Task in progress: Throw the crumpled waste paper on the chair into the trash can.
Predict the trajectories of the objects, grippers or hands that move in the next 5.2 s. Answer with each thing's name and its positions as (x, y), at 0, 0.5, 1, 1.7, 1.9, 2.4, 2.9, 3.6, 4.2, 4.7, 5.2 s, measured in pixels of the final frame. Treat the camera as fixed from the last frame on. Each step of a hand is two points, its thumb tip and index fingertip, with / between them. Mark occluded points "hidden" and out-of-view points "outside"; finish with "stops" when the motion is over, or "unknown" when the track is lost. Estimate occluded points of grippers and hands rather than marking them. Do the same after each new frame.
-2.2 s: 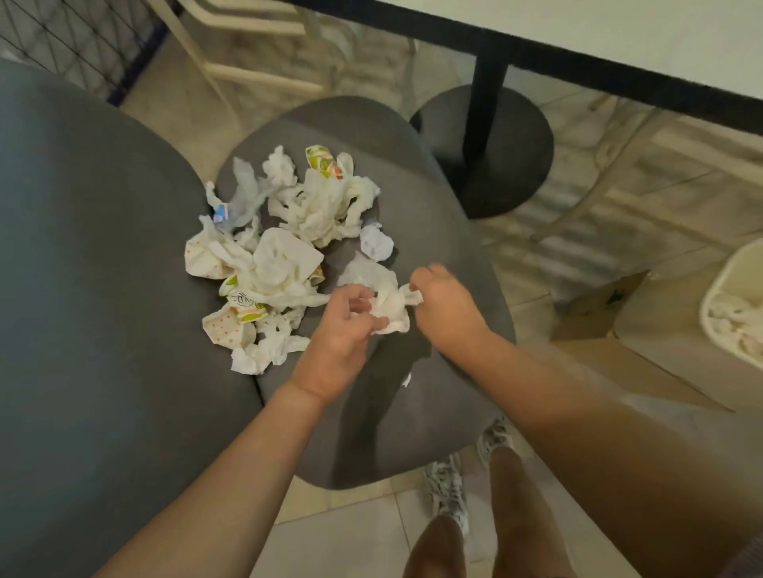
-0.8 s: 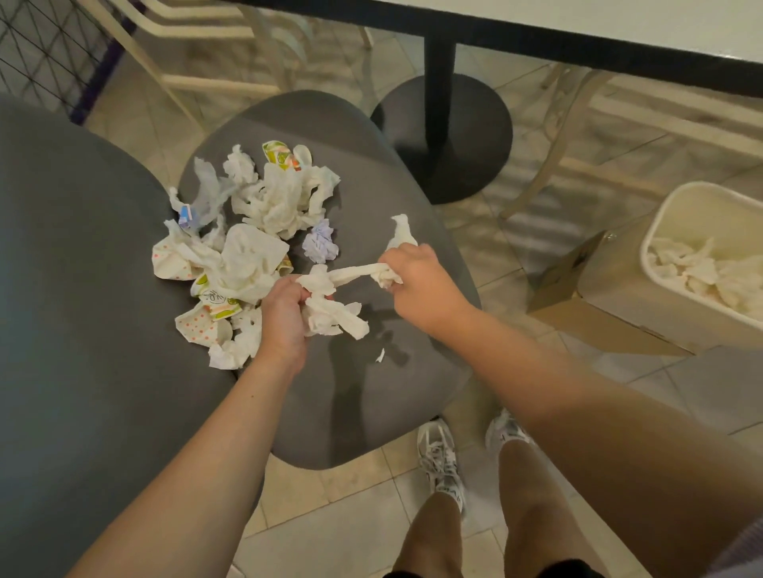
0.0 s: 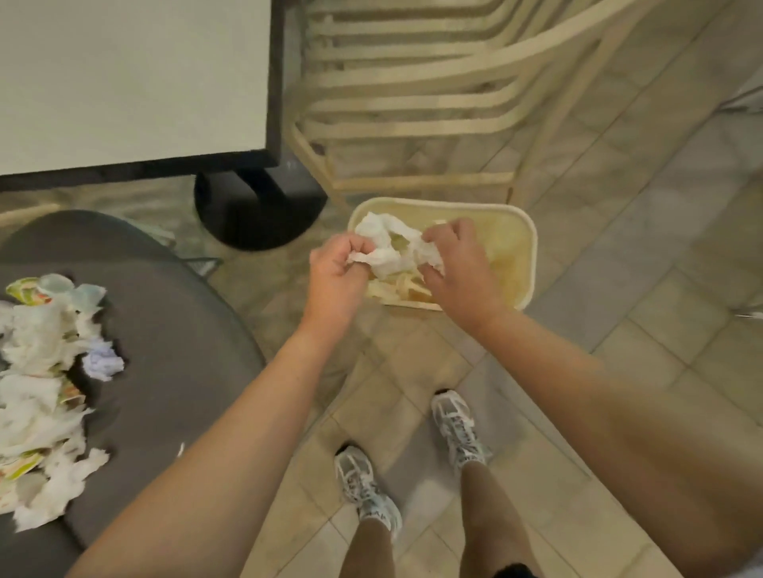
crumpled white tissue: (391, 244) (439, 259) (432, 268) hidden hidden hidden hidden hidden hidden hidden hidden
lavender paper ball: (103, 360) (103, 360) (103, 360) (103, 360) (90, 363) (99, 373) (62, 387) (85, 380) (367, 274) (482, 250) (451, 271)
large white tissue wad: (36, 336) (36, 336) (36, 336) (36, 336) (36, 336) (41, 328) outside (40, 362) (336, 248) (444, 266) (420, 261)
left hand: (367, 261)/(383, 253) (425, 272)/(434, 268) (290, 281)/(312, 262) (49, 390)/(49, 357) (54, 368)/(39, 330) (41, 354)/(36, 338) outside outside (289, 270)/(293, 252) (430, 260)/(441, 253) (419, 270)/(426, 250)
right hand: (424, 266)/(423, 237) (461, 281)/(455, 265) (322, 265)/(331, 251) (88, 371)/(96, 348) (94, 376)/(87, 350) (110, 377)/(96, 362) (76, 394)/(69, 373) (97, 384)/(101, 355) (350, 281)/(359, 248) (479, 262)/(475, 245) (447, 249)/(444, 242)

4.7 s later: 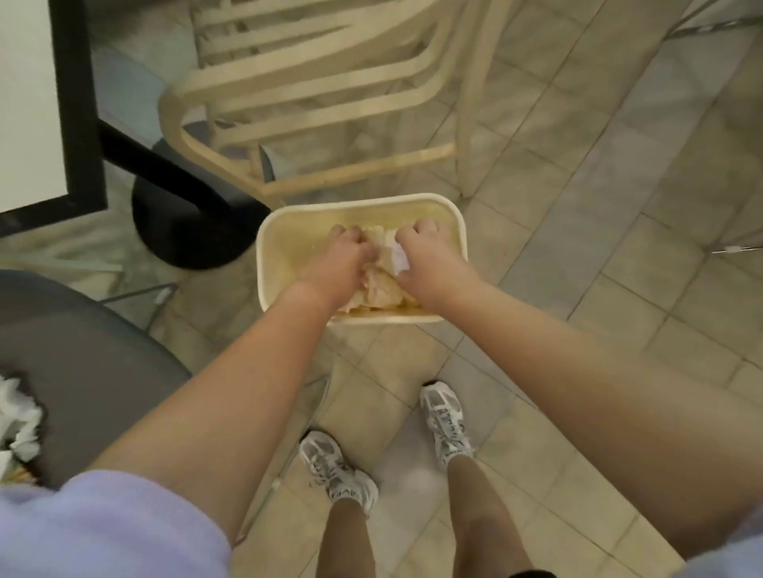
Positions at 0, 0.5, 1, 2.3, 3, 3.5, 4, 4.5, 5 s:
lavender paper ball: (399, 253) (351, 290) (284, 343) stops
large white tissue wad: (377, 268) (350, 267) stops
crumpled white napkin: outside outside outside (20, 497) (17, 503) (4, 509) (42, 465) (60, 456) (91, 480)
left hand: (361, 264)/(373, 253) (341, 283)/(349, 257) (58, 446)/(71, 409) (57, 537)/(54, 545) (10, 543)/outside outside outside (58, 496)/(3, 468) (47, 508)/(33, 504)
right hand: (406, 261)/(402, 241) (364, 255)/(363, 246) (78, 406)/(87, 388) (33, 537)/(41, 514) (13, 546)/(36, 522) outside outside (7, 498)/outside (21, 529)/(45, 518)

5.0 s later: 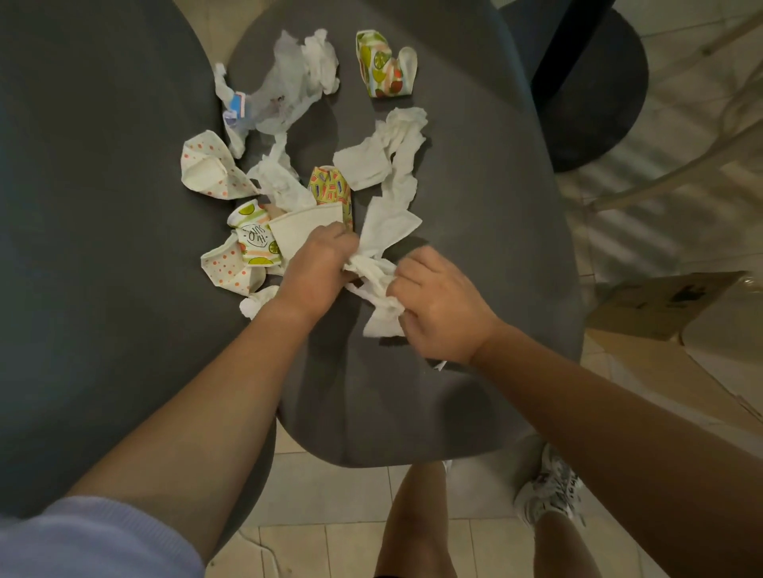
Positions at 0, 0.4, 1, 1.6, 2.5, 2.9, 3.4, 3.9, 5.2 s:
crumpled white napkin: (379, 280) (392, 300) (758, 318) outside outside stops
flattened white paper cup: (304, 229) (304, 229) (304, 229) (304, 229) (304, 229) (304, 229) (304, 229) (295, 220) outside
crushed multicolored paper cup: (330, 189) (330, 189) (330, 189) (330, 189) (330, 189) (330, 189) (330, 189) (326, 197) outside
left hand: (350, 274)/(347, 262) (371, 296)/(367, 293) outside outside outside (579, 301)/(607, 234) (344, 276)/(325, 219) (309, 255)/(307, 212) (648, 336)/(756, 286)
right hand: (407, 305)/(404, 305) (427, 281)/(445, 280) outside outside outside (655, 284)/(664, 242) (373, 252)/(367, 216) (348, 206)/(310, 175) outside

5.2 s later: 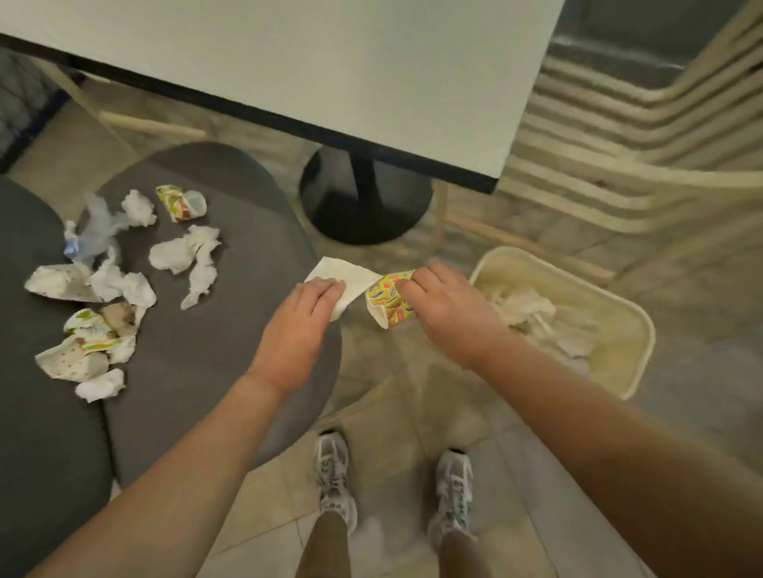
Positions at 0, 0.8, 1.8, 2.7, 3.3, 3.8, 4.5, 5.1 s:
flattened white paper cup: (343, 281) (538, 313) (510, 311) stops
crushed multicolored paper cup: (391, 298) (555, 335) (574, 356) stops
crushed polka-dot paper cup: (69, 361) (69, 361) (69, 361) (81, 351) (89, 345) (89, 345) (260, 265) (550, 297)
crushed green-print paper cup: (92, 330) (92, 330) (92, 330) (92, 330) (105, 341) (117, 356) (300, 310) (583, 322)
left hand: (313, 327)/(336, 282) (508, 317)/(523, 310) (276, 322)/(293, 289) (125, 381)/(80, 333) (119, 380)/(92, 351) (87, 375)/(82, 357) (254, 302)/(233, 299) (539, 321)/(539, 314)
right hand: (424, 305)/(412, 299) (581, 358)/(575, 343) (317, 312)/(318, 287) (103, 334)/(80, 309) (120, 328)/(101, 318) (136, 357)/(139, 336) (313, 314)/(330, 290) (573, 328)/(588, 318)

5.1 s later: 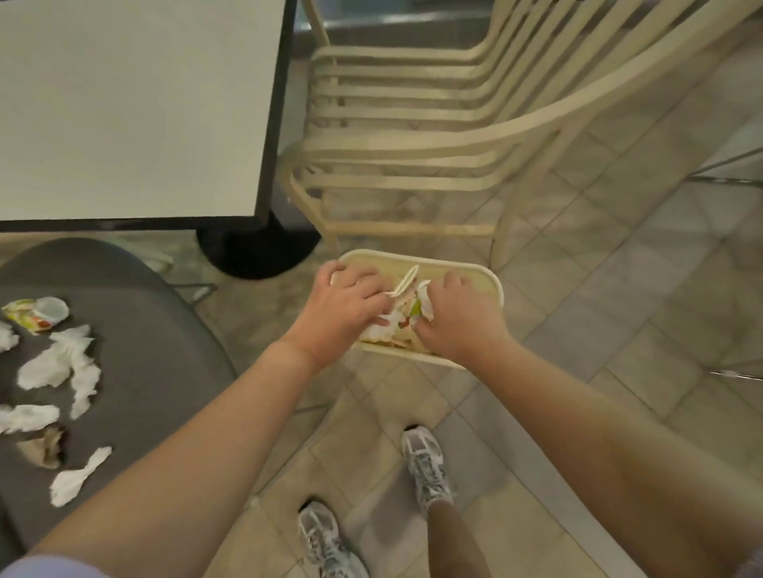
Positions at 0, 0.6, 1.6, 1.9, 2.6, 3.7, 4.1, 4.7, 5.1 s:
crushed polka-dot paper cup: (401, 286) (373, 291) stops
crushed green-print paper cup: (417, 306) (418, 323) hidden hidden hidden hidden hidden hidden hidden
crumpled brown paper: (43, 448) (43, 448) (44, 444) hidden hidden (403, 306) (408, 312) (416, 321) (416, 321)
small white tissue scrap: (76, 479) (76, 479) (76, 479) (96, 460) (61, 401) (413, 321) hidden hidden hidden
white tissue strip: (83, 387) (83, 387) (83, 387) (91, 378) (92, 386) (437, 301) hidden hidden hidden
left hand: (379, 319)/(380, 312) (285, 346)/(293, 329) (92, 462)/(83, 429) (86, 472)/(89, 462) (45, 416)/(70, 398) (410, 325)/(414, 293) (344, 326)/(348, 297) (100, 420)/(101, 394) (45, 409)/(27, 384)
right hand: (417, 312)/(433, 296) (312, 334)/(335, 338) (76, 410)/(61, 387) (110, 403)/(100, 400) (112, 379)/(90, 382) (444, 315)/(438, 297) (374, 308)/(361, 305) (138, 374)/(126, 362) (54, 380)/(35, 363)

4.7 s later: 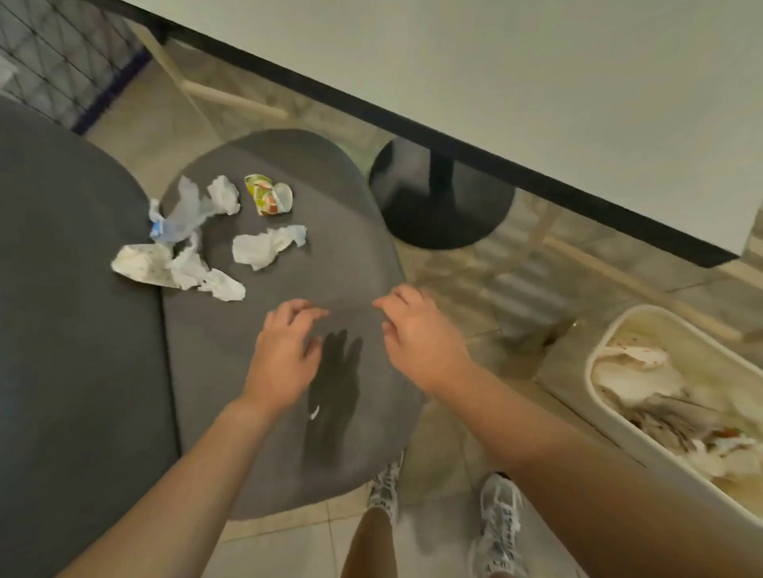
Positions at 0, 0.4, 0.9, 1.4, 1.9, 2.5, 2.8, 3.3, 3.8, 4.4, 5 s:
small crumpled white tissue: (204, 275) (204, 275) (215, 273) (233, 300) (288, 303) (519, 336) (716, 382) (666, 401) (658, 401) (658, 401) hidden
folded white tissue piece: (266, 245) (266, 245) (270, 267) (290, 298) (331, 316) (618, 358) outside (727, 405) (745, 414) (745, 414) hidden
left hand: (316, 340)/(324, 314) (249, 291)/(245, 261) (239, 290)/(222, 264) (238, 303)/(228, 302) (280, 310)/(283, 312) (516, 345)/(531, 337) (725, 390)/(734, 367) (640, 401)/(663, 384) (644, 387)/(678, 375) (351, 285)/(374, 267) (236, 246)/(215, 189)
right hand: (388, 322)/(374, 302) (279, 273)/(267, 247) (289, 281)/(271, 269) (309, 312)/(304, 310) (356, 317)/(355, 319) (651, 369)/(634, 356) outside (725, 450)/(697, 418) (750, 433)/(727, 437) (400, 281)/(401, 261) (270, 220)/(255, 179)

